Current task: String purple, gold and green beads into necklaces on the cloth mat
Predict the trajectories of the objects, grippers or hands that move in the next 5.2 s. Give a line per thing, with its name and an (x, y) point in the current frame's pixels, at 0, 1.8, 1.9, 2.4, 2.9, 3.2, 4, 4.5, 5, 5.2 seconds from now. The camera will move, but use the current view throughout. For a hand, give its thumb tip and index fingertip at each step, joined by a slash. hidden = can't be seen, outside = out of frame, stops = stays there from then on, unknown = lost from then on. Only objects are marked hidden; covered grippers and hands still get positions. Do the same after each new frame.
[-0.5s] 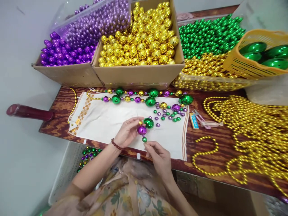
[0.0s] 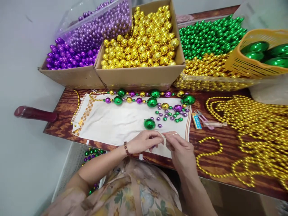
long beading needle: (172, 135) hidden hidden (164, 137) (150, 132) (151, 129) (155, 135) (157, 139) (167, 136) (171, 134)
large green bead: (149, 124) (152, 125) (151, 125) (150, 118) (143, 105) (143, 105) (156, 120) (159, 123) (161, 129) (165, 134)
left hand: (162, 140)/(161, 146) (145, 130)/(153, 123) (149, 129)/(158, 124) (151, 124)/(152, 112) (140, 102)/(141, 96) (139, 103)/(140, 97) (153, 123)/(152, 111) (155, 127)/(154, 112) (161, 131)/(158, 117) (165, 138)/(161, 122)
right hand: (171, 133)/(168, 133) (265, 166)/(268, 165) (226, 159)/(225, 151) (166, 149)/(161, 144) (157, 148)/(151, 144) (157, 146)/(151, 141) (157, 143)/(152, 140) (158, 145)/(153, 143) (162, 139)/(157, 140) (163, 144)/(159, 145)

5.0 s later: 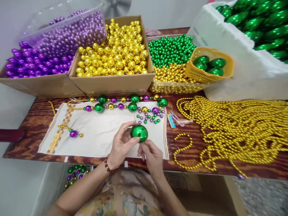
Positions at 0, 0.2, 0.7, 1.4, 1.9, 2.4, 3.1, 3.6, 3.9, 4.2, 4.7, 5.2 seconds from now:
long beading needle: (147, 138) (150, 136) (157, 132) (138, 135) (136, 136) (144, 135) (153, 135) (150, 132) (149, 131) (138, 130) (130, 130) (131, 129)
large green bead: (139, 133) (144, 138) (155, 144) (143, 146) (142, 146) (141, 139) (155, 146) (154, 144) (153, 144) (144, 143) (137, 144) (137, 143)
small lilac bead: hidden hidden hidden (130, 121) (128, 121) (141, 131) (154, 140) (151, 138) (151, 137) (141, 136) (133, 137) (133, 136)
medium gold bead: hidden hidden hidden hidden hidden hidden hidden hidden (123, 54) (126, 112) (122, 120) (121, 119)
left hand: (138, 137)/(135, 123) (143, 142)/(139, 127) (140, 123)/(140, 123) (129, 120)/(132, 118) (128, 120)/(130, 118) (139, 128)/(143, 128) (145, 110)/(149, 109) (124, 67)/(119, 64) (125, 60)/(123, 54) (126, 116)/(125, 107) (124, 126)/(122, 115) (126, 122)/(122, 113)
right hand: (142, 143)/(138, 144) (144, 148)/(140, 149) (154, 151)/(151, 153) (147, 154)/(147, 161) (146, 155)/(147, 162) (143, 148)/(142, 153) (156, 150)/(155, 156) (155, 150)/(154, 156) (154, 150)/(153, 156) (147, 150)/(146, 157) (140, 151)/(139, 157) (140, 150)/(139, 156)

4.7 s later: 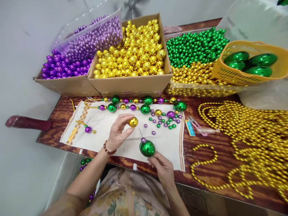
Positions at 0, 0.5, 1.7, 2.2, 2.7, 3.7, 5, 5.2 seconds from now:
long beading needle: (140, 133) (141, 132) (135, 132) hidden hidden hidden (130, 128) (133, 126)
large green bead: (147, 148) (147, 147) (140, 145) (141, 143) (138, 144) (137, 142) (133, 138) (137, 138)
small lilac bead: (144, 140) (143, 139) (136, 137) (138, 136) (134, 135) (136, 135) (131, 131) (134, 131)
medium gold bead: (133, 122) (132, 121) (128, 118) (134, 126) (130, 124) (132, 126) (125, 118) (124, 112)
left hand: (135, 128)/(133, 117) (136, 125)/(133, 115) (125, 118)/(125, 114) (133, 129)/(133, 122) (128, 125)/(127, 118) (132, 130)/(130, 120) (123, 117)/(123, 114) (125, 112)/(124, 109)
right hand: (151, 156)/(149, 162) (150, 155)/(148, 161) (145, 153)/(144, 159) (143, 151)/(143, 157) (139, 150)/(138, 154) (137, 147)/(138, 148) (137, 147)/(137, 150) (140, 146)/(141, 150)

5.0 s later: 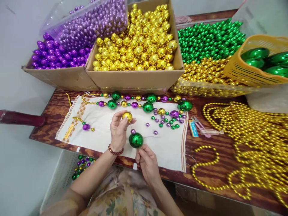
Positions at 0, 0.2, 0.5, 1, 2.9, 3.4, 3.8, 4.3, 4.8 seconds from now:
long beading needle: (131, 127) (134, 125) (140, 121) hidden hidden (153, 142) (151, 141) (148, 141) (140, 140)
large green bead: (136, 140) (139, 140) (142, 135) (140, 138) (95, 124) stops
small lilac bead: (133, 131) (136, 132) (141, 127) hidden hidden (105, 128) stops
medium gold bead: (127, 117) (126, 110) (129, 116) (129, 118) (129, 118) (134, 117) (140, 123) (140, 124) (134, 118)
left hand: (126, 117)/(125, 112) (127, 111)/(125, 107) (131, 118)/(132, 114) (149, 127)/(148, 128) (118, 124)/(118, 119) (134, 119)/(133, 113) (138, 124)/(139, 116) (139, 128)/(139, 119) (131, 117)/(131, 111)
right hand: (139, 148)/(139, 150) (142, 147)/(142, 151) (142, 145)/(143, 146) (146, 144)/(145, 143) unknown

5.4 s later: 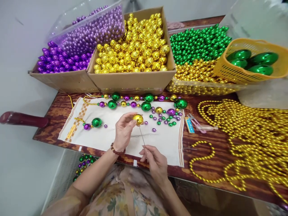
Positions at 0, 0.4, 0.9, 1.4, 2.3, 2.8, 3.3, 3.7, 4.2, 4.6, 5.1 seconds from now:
long beading needle: (142, 137) (145, 140) (145, 137) (144, 135) (139, 134) (139, 134) (140, 136) (140, 135) (140, 132) (141, 132) (152, 123)
medium gold bead: (138, 119) (143, 126) (141, 119) (140, 118) (139, 117) (138, 117) (140, 118) (139, 117) (137, 115) (141, 117) (151, 129)
left hand: (136, 120)/(136, 114) (142, 130)/(140, 120) (139, 122)/(138, 115) (140, 120)/(138, 113) (140, 120)/(137, 113) (140, 121)/(137, 112) (142, 120)/(138, 112) (141, 120)/(137, 113) (140, 117)/(136, 111) (138, 119)/(139, 111) (142, 125)/(143, 118)
right hand: (146, 149)/(142, 148) (147, 151)/(142, 149) (148, 148)/(144, 147) (147, 146)/(142, 144) (144, 146)/(140, 143) (142, 145)/(138, 143) (142, 146)/(138, 143) (142, 146)/(138, 144) (143, 142)/(139, 140) (143, 141)/(139, 139) (150, 138)/(147, 138)

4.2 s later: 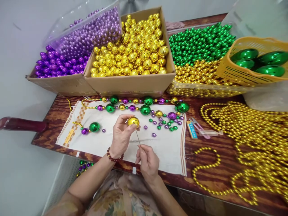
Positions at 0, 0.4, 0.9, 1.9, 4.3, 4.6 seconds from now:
long beading needle: (138, 138) (139, 138) (151, 129) (161, 139) hidden (137, 128)
medium gold bead: (133, 122) (137, 124) (150, 135) (163, 150) hidden (143, 144)
left hand: (136, 124)/(133, 117) (134, 126)/(136, 117) (140, 131)/(141, 124) (151, 123)/(150, 120) (81, 61)/(78, 62) (87, 73)/(93, 73)
right hand: (141, 149)/(137, 147) (141, 148)/(137, 145) (149, 144)/(145, 145) (164, 159)/(161, 159) unknown

